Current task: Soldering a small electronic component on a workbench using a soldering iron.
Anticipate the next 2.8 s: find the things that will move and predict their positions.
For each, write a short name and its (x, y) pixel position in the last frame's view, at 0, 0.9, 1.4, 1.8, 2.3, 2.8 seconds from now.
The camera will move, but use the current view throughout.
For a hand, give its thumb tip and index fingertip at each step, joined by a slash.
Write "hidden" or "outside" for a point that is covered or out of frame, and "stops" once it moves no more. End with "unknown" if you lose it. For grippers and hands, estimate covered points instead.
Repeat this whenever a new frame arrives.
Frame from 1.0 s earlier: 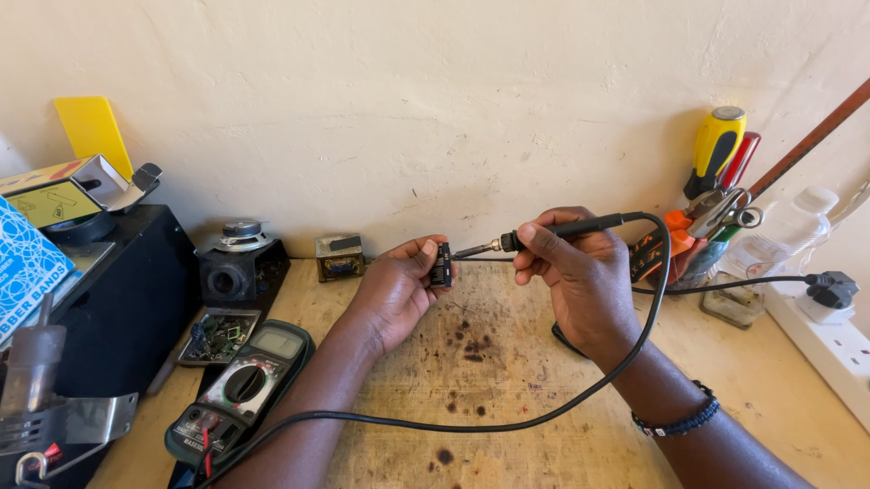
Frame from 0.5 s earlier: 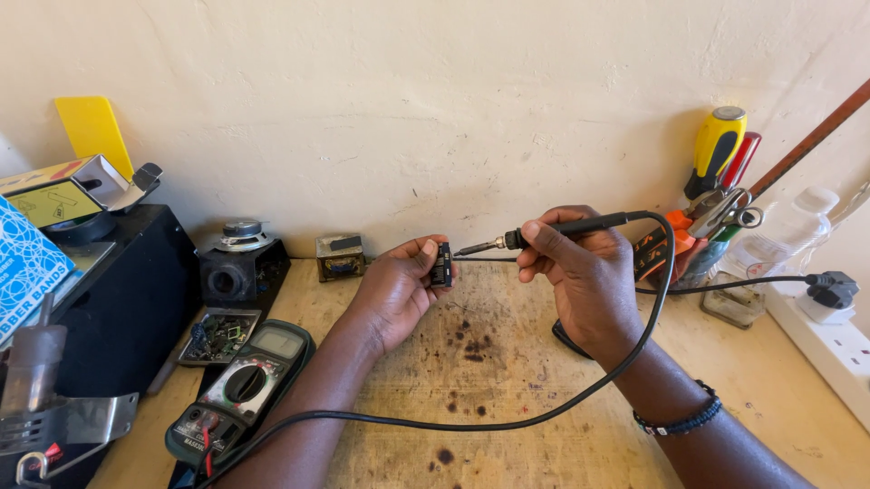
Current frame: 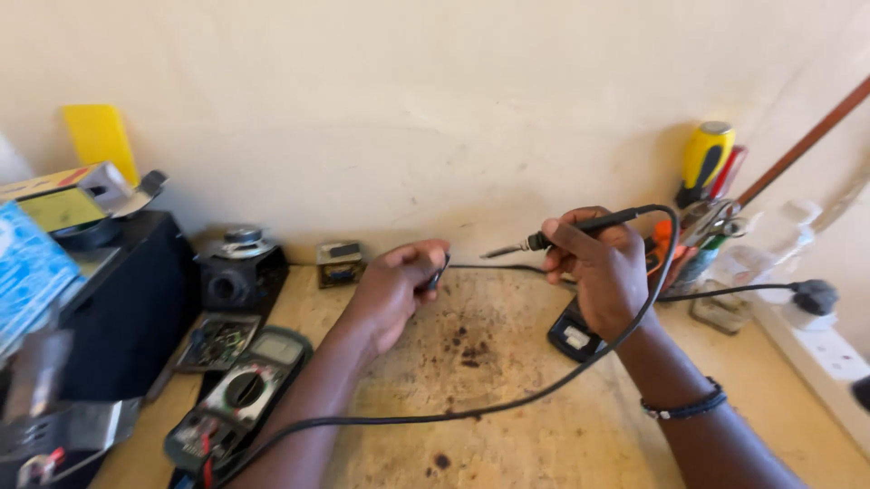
black soldering iron: (564, 232) (469, 248) (480, 237) (481, 241) (481, 211) (128, 106)
small black phone battery: (438, 272) (490, 332) (490, 332) (490, 332) (490, 332) hidden
left hand: (440, 251)/(445, 244) (395, 307)/(401, 289) (397, 307)/(396, 288) (397, 303)/(399, 286) (431, 281)/(425, 298) (437, 264)/(413, 304)
right hand: (544, 224)/(555, 231) (446, 255)/(452, 253) (461, 249)/(465, 239) (457, 254)/(462, 246) (470, 216)/(464, 205) (81, 105)/(117, 144)

